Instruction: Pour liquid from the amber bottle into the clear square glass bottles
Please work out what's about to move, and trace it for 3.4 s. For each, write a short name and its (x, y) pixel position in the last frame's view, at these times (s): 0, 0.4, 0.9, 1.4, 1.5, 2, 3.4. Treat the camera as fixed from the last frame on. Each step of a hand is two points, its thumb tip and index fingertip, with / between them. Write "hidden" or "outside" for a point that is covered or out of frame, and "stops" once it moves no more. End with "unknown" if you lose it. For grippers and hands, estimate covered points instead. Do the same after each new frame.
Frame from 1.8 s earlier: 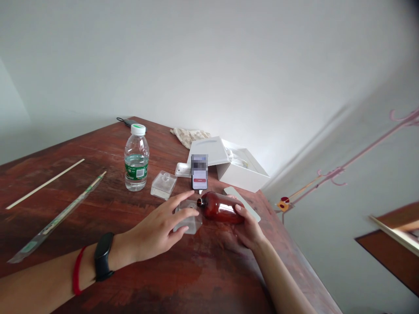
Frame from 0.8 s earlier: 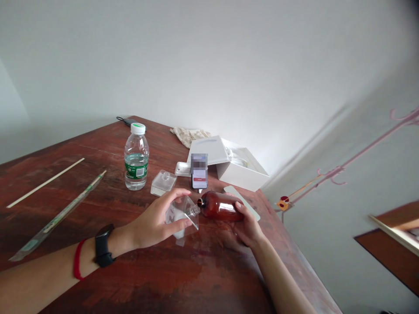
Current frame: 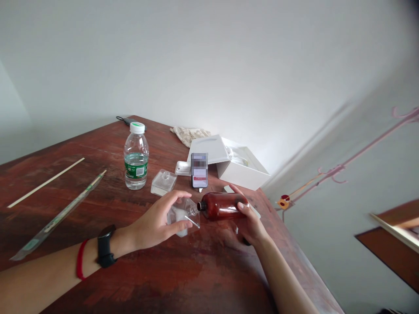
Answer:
left hand: (190, 222)/(192, 197) (191, 224)/(192, 199) (191, 226)/(194, 201) (192, 227)/(194, 208) stops
right hand: (236, 202)/(231, 185) (237, 203)/(236, 183) (238, 204)/(237, 192) stops

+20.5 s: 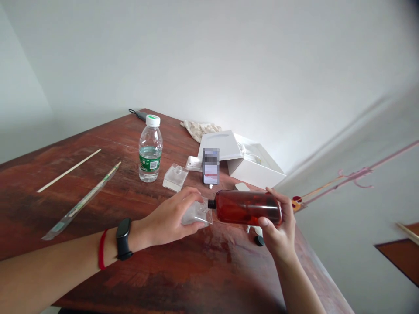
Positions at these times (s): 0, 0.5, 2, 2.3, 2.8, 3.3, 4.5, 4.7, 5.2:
amber plastic bottle: (246, 208) (244, 206) (241, 199) (241, 198) (240, 197) (240, 197) (233, 211) (231, 213) (230, 213)
right hand: (256, 215)/(265, 193) (253, 213)/(264, 191) (247, 207)/(258, 179) (246, 206)/(257, 177) (246, 205)/(256, 176) (246, 205)/(256, 177) (244, 224)/(246, 201) (238, 233)/(238, 204) (227, 232)/(231, 200)

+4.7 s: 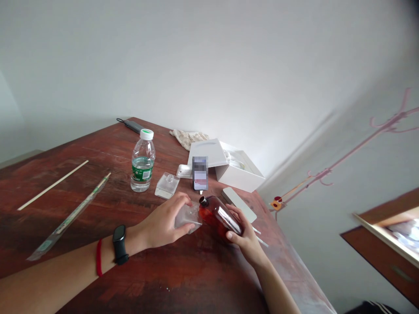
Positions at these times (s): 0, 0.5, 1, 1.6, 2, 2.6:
amber plastic bottle: (221, 216) (219, 216) (214, 199) stops
right hand: (227, 233)/(226, 208) (217, 234)/(219, 204) (207, 211)/(213, 195) (206, 217)/(210, 195) (234, 192)/(227, 190) (227, 195)/(225, 203)

